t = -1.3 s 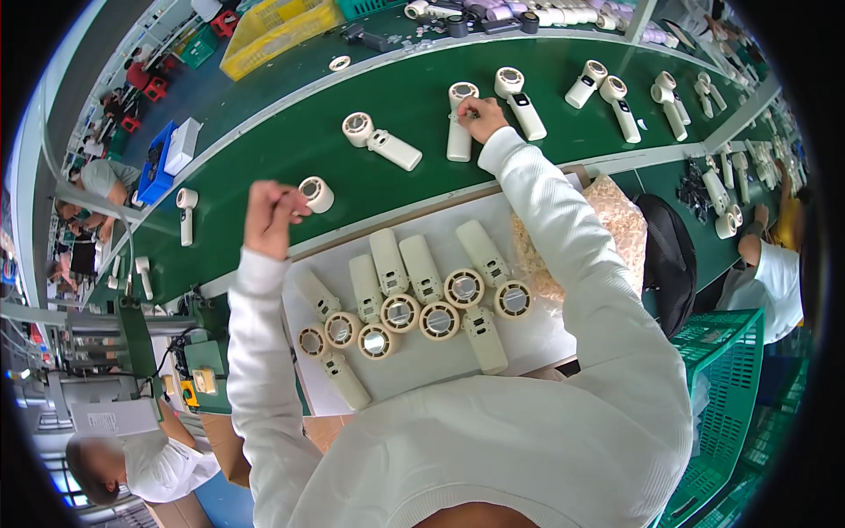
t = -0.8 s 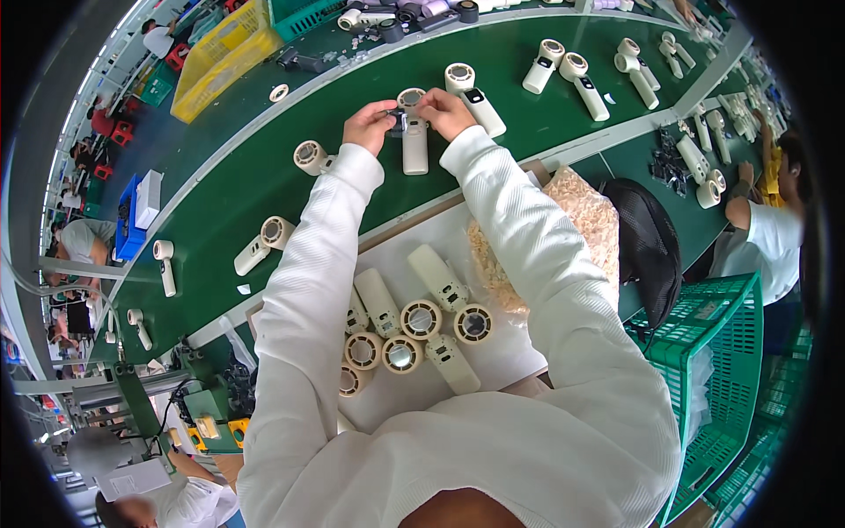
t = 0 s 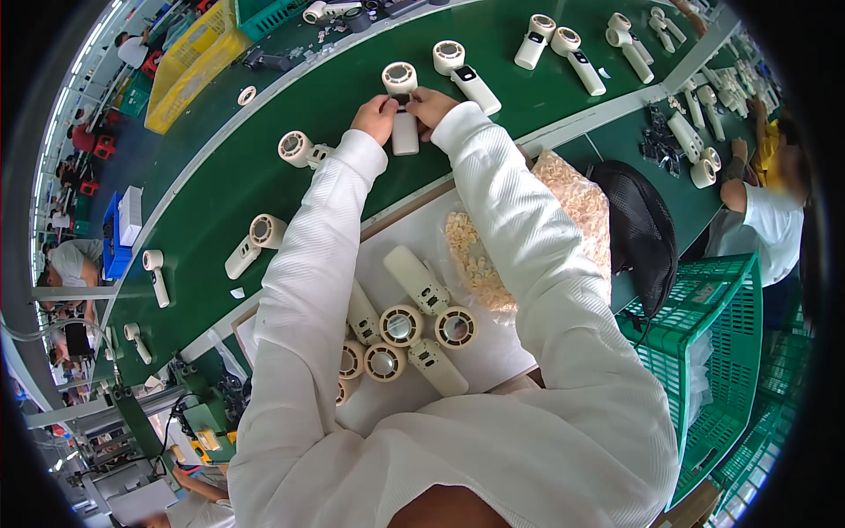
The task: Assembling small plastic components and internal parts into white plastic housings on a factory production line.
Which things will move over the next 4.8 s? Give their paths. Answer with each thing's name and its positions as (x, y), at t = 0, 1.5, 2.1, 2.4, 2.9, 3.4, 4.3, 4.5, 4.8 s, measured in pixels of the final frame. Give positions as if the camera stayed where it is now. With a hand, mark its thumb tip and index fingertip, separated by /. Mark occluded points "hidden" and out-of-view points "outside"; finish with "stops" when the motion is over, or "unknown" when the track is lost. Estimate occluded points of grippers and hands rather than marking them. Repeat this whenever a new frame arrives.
white handheld fan: (403, 114) (417, 92) (568, 63) stops
white handheld fan: (308, 152) (368, 140) (355, 158) (347, 172) (347, 172) (347, 172) (407, 112) (409, 112) (420, 107)
small black display cover: (401, 102) (416, 90) (569, 57) stops
small black display cover: hidden hidden hidden hidden hidden hidden (300, 132) (287, 149) (325, 123)
small black display cover: hidden hidden hidden hidden hidden hidden (393, 176) (343, 151) (342, 148)
left hand: (394, 108)/(395, 107) (375, 92)/(366, 79) (340, 137)/(348, 109) (217, 299)/(213, 276) (254, 385)/(242, 373) (234, 395)/(224, 382) (304, 132)/(306, 109) (296, 143)/(297, 127) (286, 160)/(288, 148)
right hand: (409, 115)/(407, 115) (424, 79)/(428, 80) (494, 255)/(486, 241) (478, 263)/(472, 246) (477, 186)/(471, 186) (406, 118)/(394, 118) (413, 116)/(412, 109) (416, 111)/(416, 105) (432, 95)/(433, 93)

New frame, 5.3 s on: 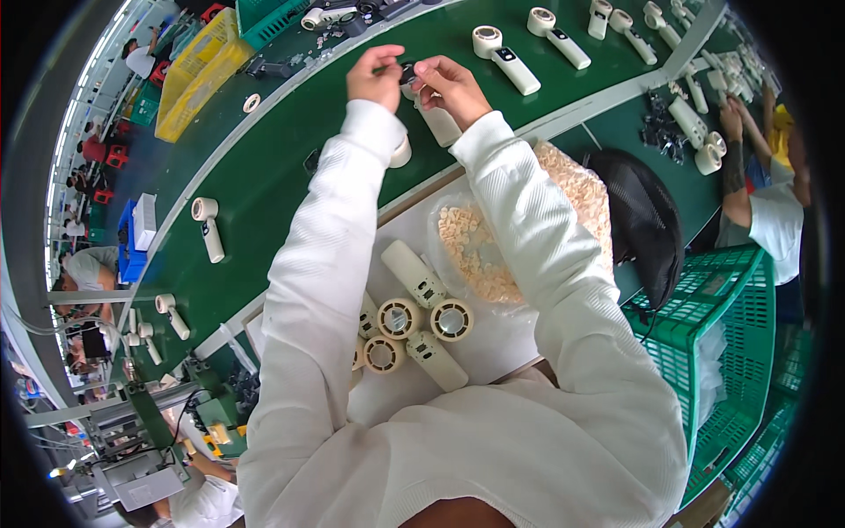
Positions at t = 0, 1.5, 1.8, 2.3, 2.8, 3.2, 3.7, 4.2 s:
white handheld fan: (433, 115) (452, 76) (421, 48) (325, 120) (323, 135) (320, 137) (309, 149) (300, 166)
small black display cover: (407, 74) (449, 66) (422, 38) (321, 113) (297, 127) hidden hidden hidden
left hand: (394, 72)/(399, 52) (447, 69)/(442, 67) (410, 47)/(409, 36) (326, 121)/(304, 106) (291, 140)/(278, 119) (286, 150)/(286, 137) (299, 159)/(296, 148) (288, 177)/(292, 161)
right hand: (422, 71)/(417, 77) (462, 67)/(458, 62) (438, 50)/(430, 29) (339, 129)/(331, 93) (338, 141)/(336, 110) (333, 144)/(333, 111) (323, 156)/(317, 121) (314, 171)/(302, 138)

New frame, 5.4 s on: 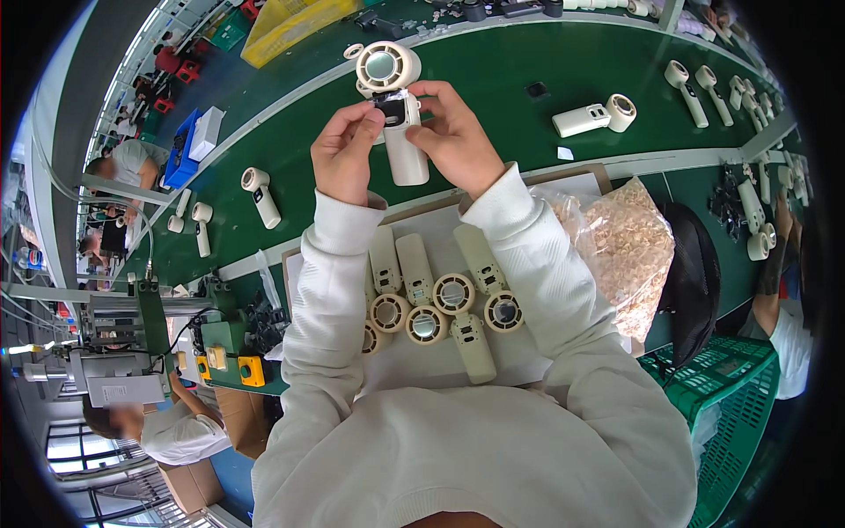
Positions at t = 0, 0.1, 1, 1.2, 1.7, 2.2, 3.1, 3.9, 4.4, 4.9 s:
white handheld fan: (397, 116) (400, 117) (414, 120) (413, 118) (415, 118) (427, 92) (497, 48) (539, 77) (558, 97) (558, 97)
small black display cover: (389, 112) (393, 112) (377, 105) (391, 108) (412, 111) (428, 91) (502, 51) (540, 74) (559, 93) (559, 93)
left hand: (371, 121)/(369, 105) (380, 122)/(375, 108) (357, 120)/(356, 109) (366, 122)/(366, 112) (388, 116)/(384, 105) (390, 115)/(383, 91) (441, 54)/(441, 43) (343, 308)/(342, 275) (344, 288)/(343, 270) (297, 321)/(288, 304)
right hand: (412, 133)/(412, 96) (412, 130)/(410, 97) (408, 128)/(417, 102) (410, 125)/(417, 102) (412, 122)/(417, 103) (417, 115)/(415, 88) (466, 74)/(459, 68) (547, 104)/(555, 107) (607, 86)/(623, 72) (610, 90)/(617, 84)

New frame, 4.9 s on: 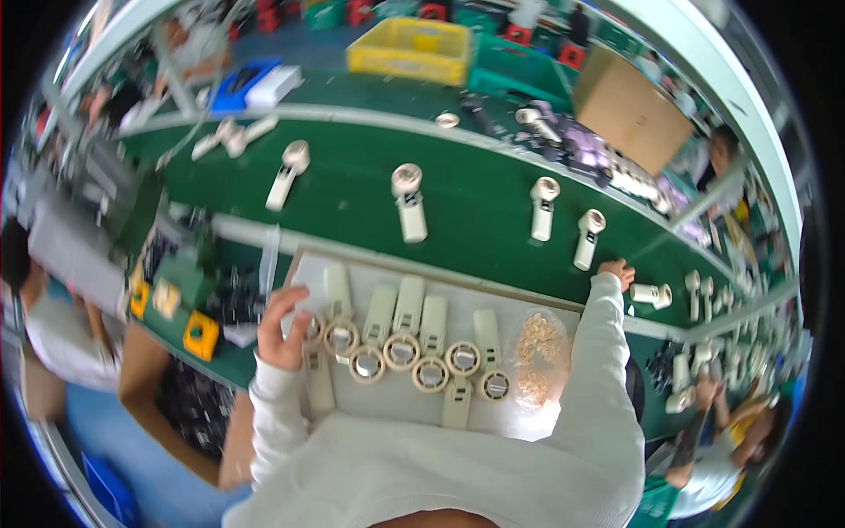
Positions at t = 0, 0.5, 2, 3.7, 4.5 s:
left hand: (307, 317)/(308, 295) (337, 358)/(326, 327) (318, 360)/(302, 341) (350, 457)/(359, 449) (266, 318)/(270, 304)
right hand: (609, 260)/(616, 257) (597, 258)/(595, 246) (534, 336)/(533, 328) (530, 354)/(531, 343) (317, 356)/(312, 351)

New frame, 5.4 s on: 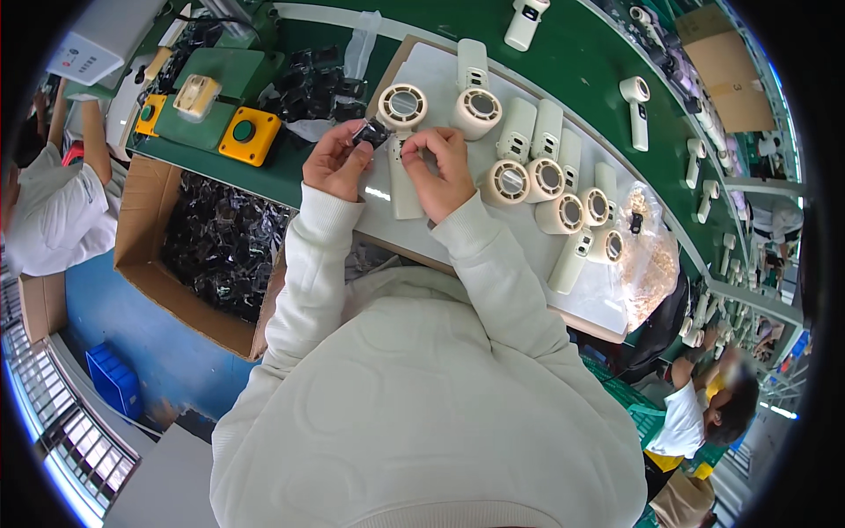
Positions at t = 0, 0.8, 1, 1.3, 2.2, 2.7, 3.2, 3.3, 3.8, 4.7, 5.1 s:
white handheld fan: (403, 149) (401, 152) (403, 152) (403, 156) (517, 174) (558, 174) (568, 202) (569, 207) (626, 267) (612, 53) (622, 68)
small black display cover: (370, 135) (399, 144) (406, 142) (419, 148) (574, 213) (610, 229) (612, 259) (610, 265) (648, 333) (619, 55) (626, 66)
left hand: (364, 151)/(359, 127) (388, 162)/(384, 145) (385, 162)/(378, 141) (383, 167)/(381, 148) (445, 174)/(453, 130) (462, 165)/(479, 127) (461, 177)/(477, 136) (452, 180)/(469, 139) (499, 204)/(509, 167) (573, 36)/(567, 36) outside
right hand: (407, 161)/(403, 157) (412, 159)/(415, 156) (416, 155)/(418, 150) (408, 168)/(413, 152) (484, 183)/(498, 145) (495, 173)/(517, 135) (492, 189)/(515, 142) (491, 195)/(517, 148) (513, 209)/(522, 172) (658, 216)/(663, 202) (614, 246)/(618, 238)

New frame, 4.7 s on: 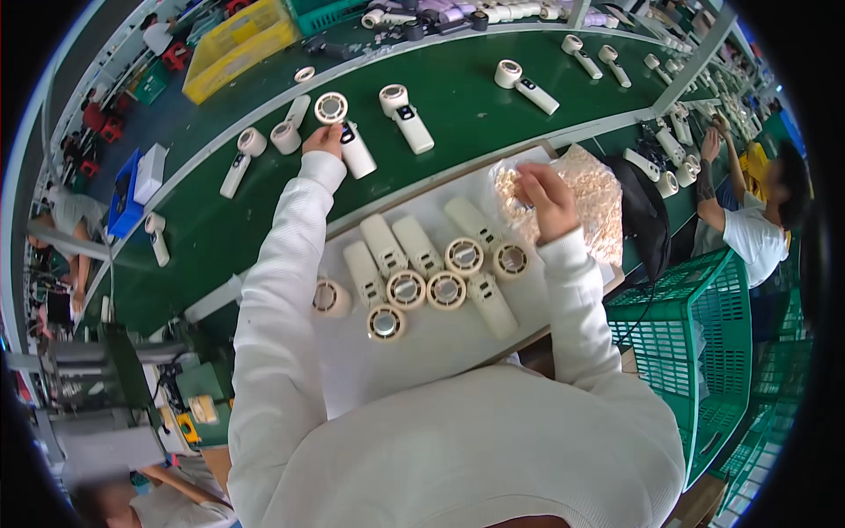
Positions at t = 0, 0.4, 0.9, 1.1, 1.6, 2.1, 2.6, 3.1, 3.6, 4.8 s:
white handheld fan: (292, 123) (298, 111) (243, 170) (250, 307) (321, 358) (321, 358) (321, 358) (321, 358) (321, 358) (302, 311)
small black display cover: hidden hidden hidden hidden hidden hidden (277, 349) (304, 365) (316, 354) hidden
left hand: (338, 128)/(339, 130) (298, 130)/(283, 122) (235, 213)/(220, 187) (228, 308)/(223, 282) (274, 336)/(276, 311) (278, 354)/(273, 335) (282, 379)/(280, 369) (312, 377)/(294, 364) (323, 369)/(304, 352) (316, 332)/(297, 306)
right hand: (522, 181)/(516, 162) (534, 226)/(532, 216) (525, 220)/(529, 217) (528, 207)/(531, 206) (521, 201)/(522, 198) (527, 181)/(516, 168) (341, 367)/(327, 368) (332, 357)/(323, 354) (336, 357)/(335, 353) (329, 324)/(312, 302)

